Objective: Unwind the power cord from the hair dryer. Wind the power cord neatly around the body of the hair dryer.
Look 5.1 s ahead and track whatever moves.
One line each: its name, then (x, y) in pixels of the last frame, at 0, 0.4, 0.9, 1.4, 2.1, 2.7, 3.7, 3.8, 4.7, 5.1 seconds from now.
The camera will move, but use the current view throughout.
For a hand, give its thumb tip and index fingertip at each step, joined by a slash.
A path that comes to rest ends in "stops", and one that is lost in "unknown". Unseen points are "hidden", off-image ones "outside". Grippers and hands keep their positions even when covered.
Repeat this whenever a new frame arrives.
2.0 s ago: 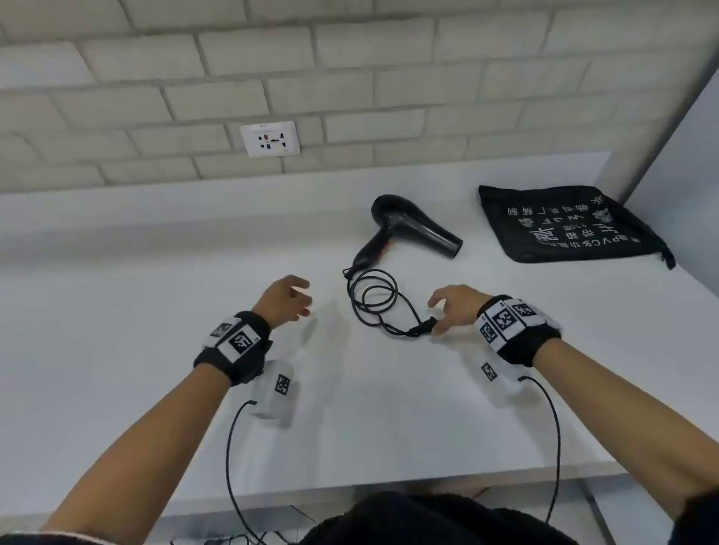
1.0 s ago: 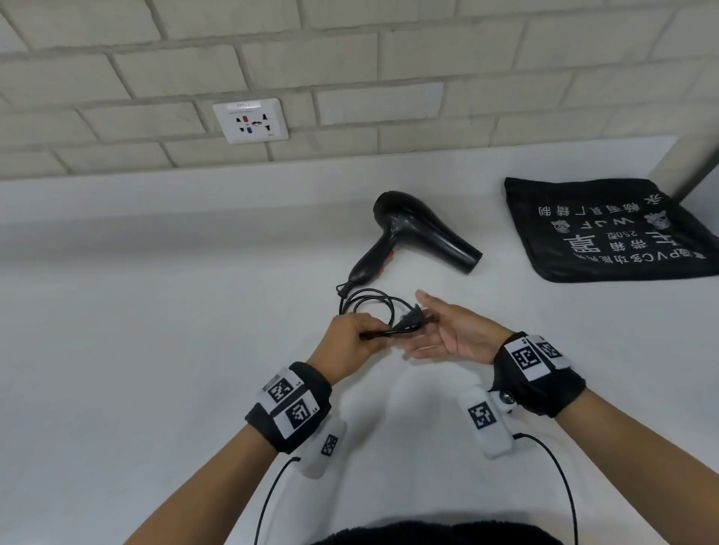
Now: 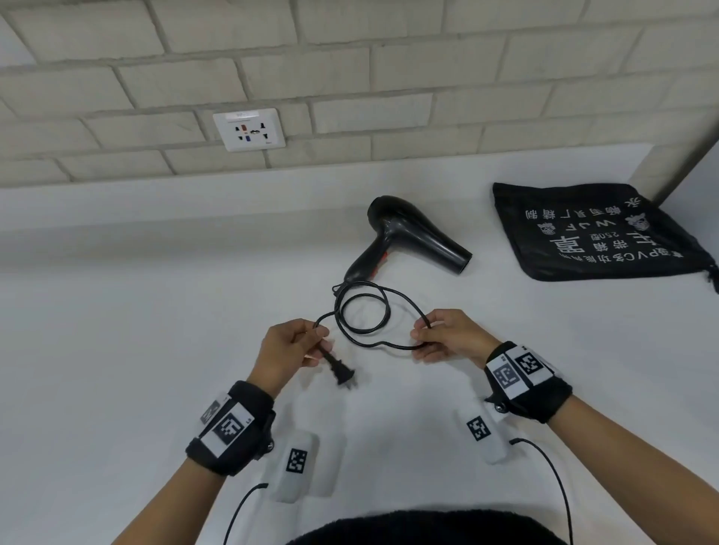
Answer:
black hair dryer: (400, 227) (400, 227) (400, 227) (400, 227) (400, 227) (400, 227) (400, 227) (400, 227) (402, 231) (409, 256)
black power cord with plug: (366, 317) (358, 302) (359, 290) (375, 298) (382, 310) (373, 304) (367, 317) (368, 321) (367, 336) (330, 312)
left hand: (324, 327)/(329, 334) (307, 327)/(324, 327) (288, 260)/(299, 255) (363, 290)/(365, 288) (374, 281)/(382, 288) (334, 276)/(345, 277) (328, 306)/(328, 295) (335, 314)/(339, 315) (355, 277)/(340, 270) (362, 216)/(357, 205)
right hand: (407, 331)/(415, 328) (387, 281)/(388, 284) (378, 287)/(367, 281) (391, 301)/(375, 278) (411, 321)/(390, 316) (487, 322)/(471, 330) (392, 271)/(393, 274) (390, 288)/(388, 289) (435, 261)/(443, 241) (413, 299)/(428, 298)

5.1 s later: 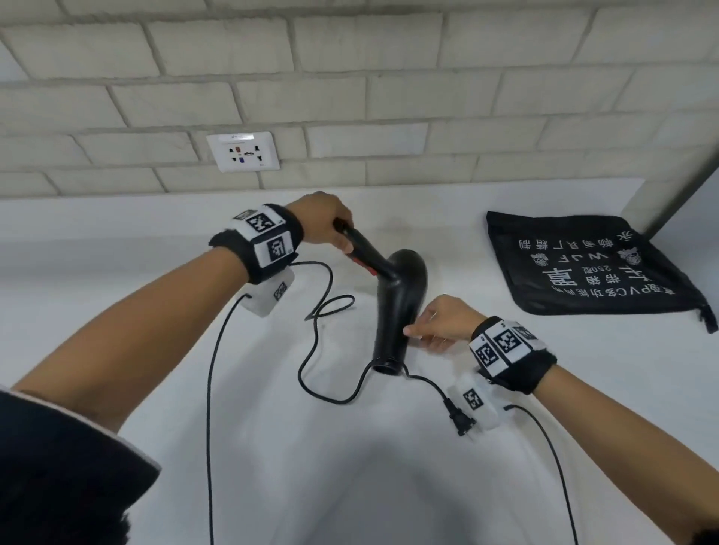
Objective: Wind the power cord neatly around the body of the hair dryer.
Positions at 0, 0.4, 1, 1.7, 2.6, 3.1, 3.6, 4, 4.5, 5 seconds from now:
black hair dryer: (399, 287) (410, 310) (429, 320) (435, 334) (436, 321) (442, 330) (438, 335) (434, 334) (432, 348) (444, 345)
black power cord with plug: (316, 343) (335, 369) (376, 293) (390, 267) (401, 252) (409, 242) (404, 251) (405, 247) (401, 256) (409, 261)
left hand: (352, 246)/(348, 234) (410, 241)/(432, 240) (405, 366)/(406, 369) (367, 242)/(359, 218) (404, 275)/(412, 274) (451, 190)/(432, 184) (414, 195)/(411, 222) (411, 191)/(417, 214) (394, 209)/(408, 216) (422, 354)/(414, 313)
right hand: (402, 332)/(418, 332) (397, 261)/(399, 237) (422, 260)/(410, 241) (441, 208)/(440, 228) (434, 195)/(418, 214) (444, 180)/(419, 201) (432, 189)/(431, 222) (430, 184)/(436, 215) (425, 196)/(398, 217) (450, 190)/(430, 202)

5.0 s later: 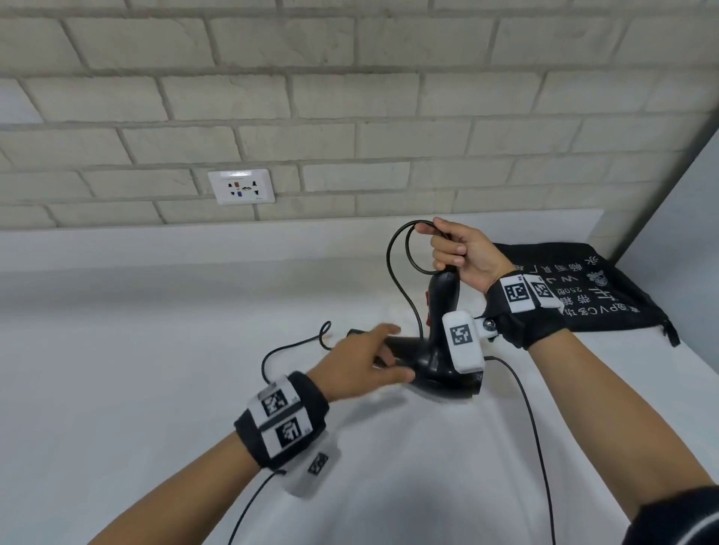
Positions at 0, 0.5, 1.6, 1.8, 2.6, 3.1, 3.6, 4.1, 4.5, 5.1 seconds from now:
black power cord with plug: (398, 283) (398, 283) (415, 272) (417, 274) (419, 255) (413, 249) (418, 271) (416, 256) (417, 258) (422, 258)
left hand: (413, 369)/(403, 332) (420, 231)/(427, 231) (412, 242)/(421, 247) (410, 242)/(421, 247) (369, 298)/(371, 287) (431, 294)/(435, 293) (439, 267)/(436, 244) (371, 199)/(378, 210) (395, 240)/(402, 198) (419, 248)/(412, 231)
right hand: (432, 219)/(415, 230) (419, 228)/(405, 240) (433, 220)/(447, 239) (435, 225)/(447, 240) (450, 218)/(460, 235) (433, 218)/(435, 242) (430, 222)/(428, 244) (439, 210)/(425, 243) (432, 218)/(452, 245) (432, 220)/(449, 244)

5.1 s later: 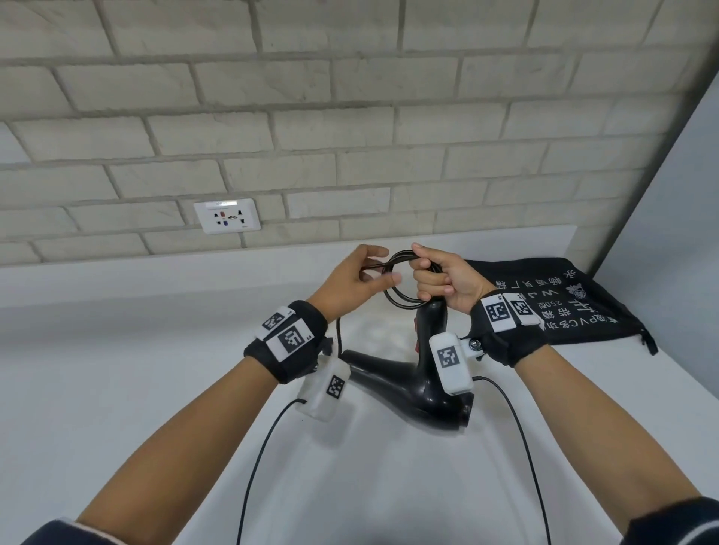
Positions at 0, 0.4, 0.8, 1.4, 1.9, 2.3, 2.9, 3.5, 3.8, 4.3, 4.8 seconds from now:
black hair dryer: (421, 383) (422, 386) (423, 387) (426, 391) (435, 389) (434, 390) (419, 397) (420, 394) (423, 392) stops
black power cord with plug: (401, 280) (401, 281) (400, 279) (398, 284) (417, 272) (417, 275) (387, 280) (396, 281) (402, 277) (411, 273) (403, 276)
left hand: (398, 270)/(391, 254) (385, 289)/(397, 276) (377, 270)/(376, 259) (363, 257)/(365, 284) (333, 366)/(337, 359) (340, 408)/(344, 397) (341, 259)/(342, 263) (374, 271)/(385, 270) (388, 256)/(401, 277) (332, 292)/(342, 295) (315, 308)/(321, 300)
right hand: (409, 243)/(425, 266) (412, 240)/(424, 268) (409, 256)/(431, 268) (413, 248)/(423, 270) (444, 242)/(458, 265) (443, 241)/(457, 263) (401, 244)/(418, 276) (408, 238)/(423, 275) (420, 234)/(429, 270) (432, 233)/(439, 264) (420, 238)/(432, 263)

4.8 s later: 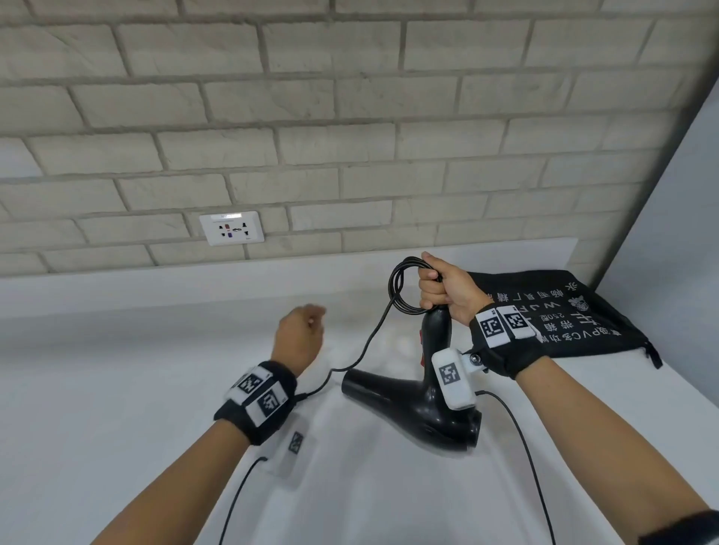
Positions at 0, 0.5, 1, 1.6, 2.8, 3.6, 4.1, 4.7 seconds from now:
black hair dryer: (425, 401) (426, 403) (423, 405) (431, 400) (428, 410) (431, 417) (430, 403) (427, 403)
black power cord with plug: (404, 288) (409, 290) (394, 294) (412, 288) (404, 289) (404, 288) (421, 283) (413, 287)
left hand: (317, 319)/(323, 311) (392, 285)/(378, 291) (348, 247)/(355, 262) (338, 343)/(351, 322) (373, 285)/(382, 290) (392, 289)/(415, 293) (365, 329)/(372, 333) (386, 288)/(379, 273)
right hand: (421, 250)/(433, 274) (419, 250)/(416, 278) (399, 260)/(393, 287) (427, 250)/(439, 276) (422, 256)/(433, 281) (421, 256)/(431, 282) (446, 248)/(449, 273) (434, 247)/(438, 274)

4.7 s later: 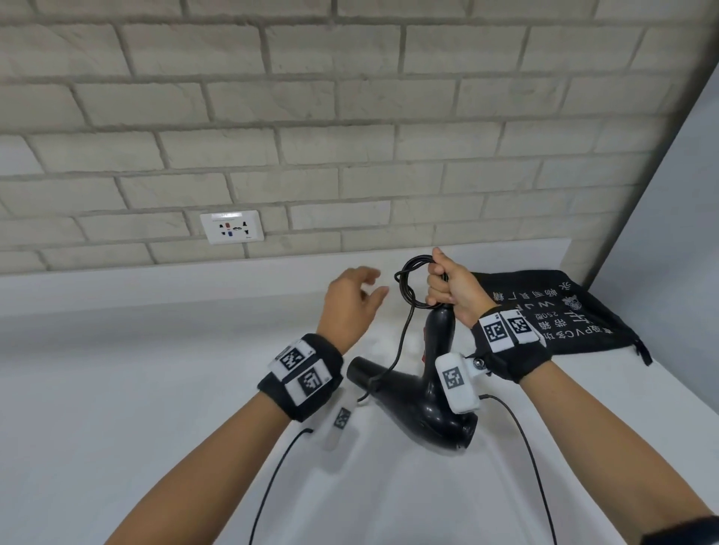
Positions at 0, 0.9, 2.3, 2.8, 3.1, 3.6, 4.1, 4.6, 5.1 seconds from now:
black power cord with plug: (412, 285) (407, 287) (397, 289) (400, 289) (402, 288) (392, 290) (393, 289) (398, 279) (409, 281)
left hand: (386, 286)/(379, 271) (392, 270)/(405, 271) (370, 318)/(377, 300) (323, 385)/(336, 372) (325, 351)/(326, 355) (358, 315)/(368, 316) (381, 306)/(388, 309) (400, 299)/(409, 297) (368, 396)/(369, 389)
right hand: (433, 246)/(437, 272) (418, 252)/(428, 278) (406, 252)/(415, 275) (413, 250)/(419, 274) (417, 250)/(423, 273) (406, 253)/(414, 276) (410, 251)/(416, 274) (418, 247)/(420, 271) (432, 245)/(430, 267)

